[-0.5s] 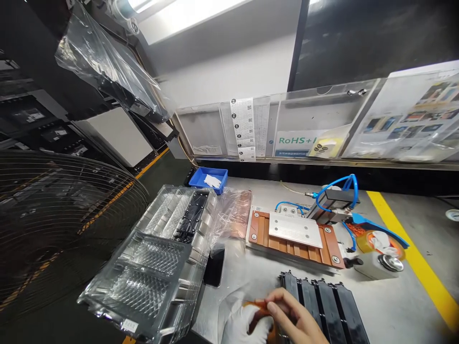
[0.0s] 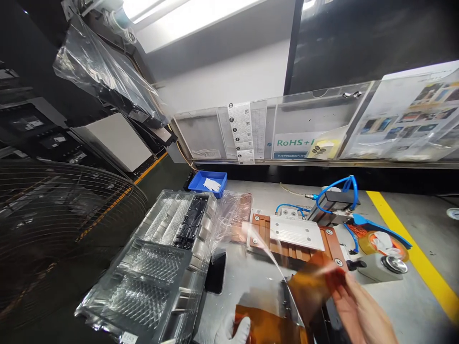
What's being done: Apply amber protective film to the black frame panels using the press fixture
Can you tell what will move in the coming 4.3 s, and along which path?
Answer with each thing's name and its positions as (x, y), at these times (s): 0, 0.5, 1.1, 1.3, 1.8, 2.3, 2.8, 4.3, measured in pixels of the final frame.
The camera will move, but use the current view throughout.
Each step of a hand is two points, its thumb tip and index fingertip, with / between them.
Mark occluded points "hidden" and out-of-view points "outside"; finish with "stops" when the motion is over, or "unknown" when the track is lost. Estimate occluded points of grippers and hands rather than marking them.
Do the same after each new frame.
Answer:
single amber film sheet: (312, 287) (345, 278) (309, 310) (303, 263) (297, 232) stops
right hand: (344, 271)/(336, 268) (358, 264)/(352, 263) (311, 285)/(305, 300) (343, 269)/(337, 281) (322, 236)/(329, 248) (320, 233)/(324, 243) unknown

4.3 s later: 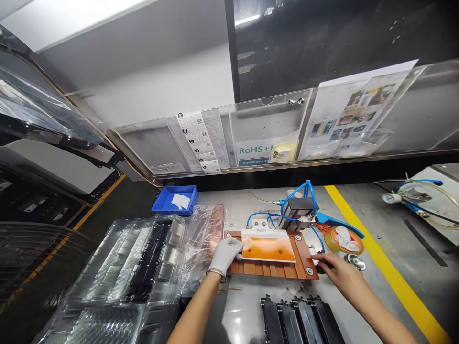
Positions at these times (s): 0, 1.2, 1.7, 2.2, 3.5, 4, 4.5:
black frame panel: (272, 322) (252, 330) (273, 275) (269, 250) (274, 289) (276, 338) (281, 335)
left hand: (242, 243)/(241, 247) (250, 328)/(248, 308) (271, 285)/(269, 280) (271, 273)/(271, 265) (245, 281)/(242, 278) (221, 304)/(227, 293) unknown
right hand: (319, 261)/(311, 259) outside/(350, 329) unknown

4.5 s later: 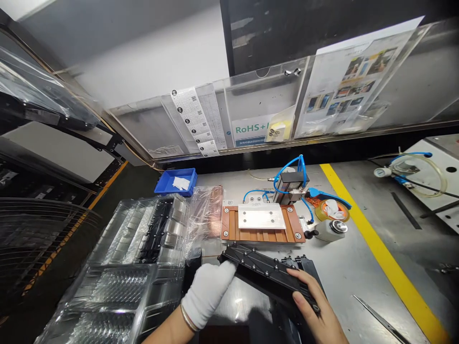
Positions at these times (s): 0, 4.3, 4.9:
black frame panel: (267, 278) hidden (258, 305)
small white wiping cloth: (332, 207) (299, 238) (255, 261)
right hand: (296, 289)/(288, 271) (313, 255)/(299, 240) (273, 282)/(253, 266)

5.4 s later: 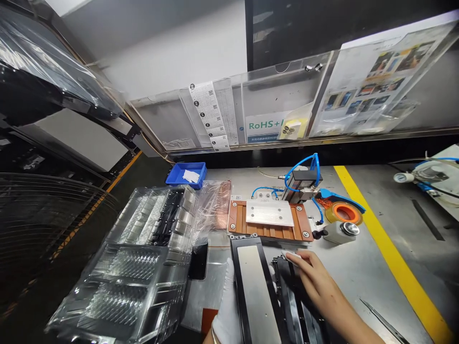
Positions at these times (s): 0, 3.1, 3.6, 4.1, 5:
black frame panel: (256, 293) (148, 217) stops
black frame panel: (286, 300) (286, 300) (279, 305) (270, 312) (279, 317)
small white wiping cloth: (288, 255) hidden (330, 290) (301, 279) (292, 274)
left hand: (243, 270)/(264, 268) (174, 227)/(168, 212) unknown

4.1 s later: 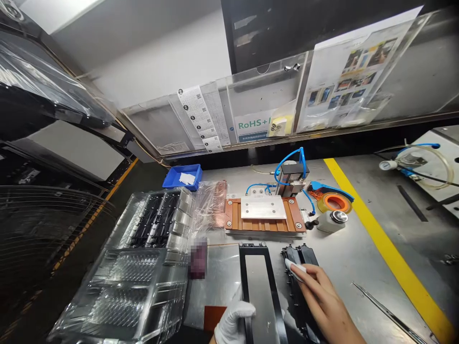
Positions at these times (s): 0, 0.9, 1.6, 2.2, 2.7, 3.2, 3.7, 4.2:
black frame panel: (260, 295) (267, 299) (263, 295) (254, 270) (257, 268) stops
black frame panel: (296, 291) (296, 291) (296, 291) (296, 291) (290, 282) (285, 300) (286, 298) (269, 268)
small white wiping cloth: (293, 267) (285, 263) (310, 269) (334, 272) (342, 276) (322, 266) (333, 270) (342, 280)
left hand: (252, 310)/(262, 277) (264, 318)/(263, 272) (246, 282)/(268, 283) (263, 268)/(241, 249) (310, 293)/(280, 254) (278, 308)/(278, 268) (279, 297)/(279, 266) (278, 271)/(260, 242)
right hand: (304, 283)/(290, 267) (303, 278)/(280, 262) (318, 281)/(303, 265) (343, 287)/(329, 270) (350, 291)/(336, 275) (333, 281)/(318, 265) (338, 280)/(323, 264) (345, 287)/(336, 276)

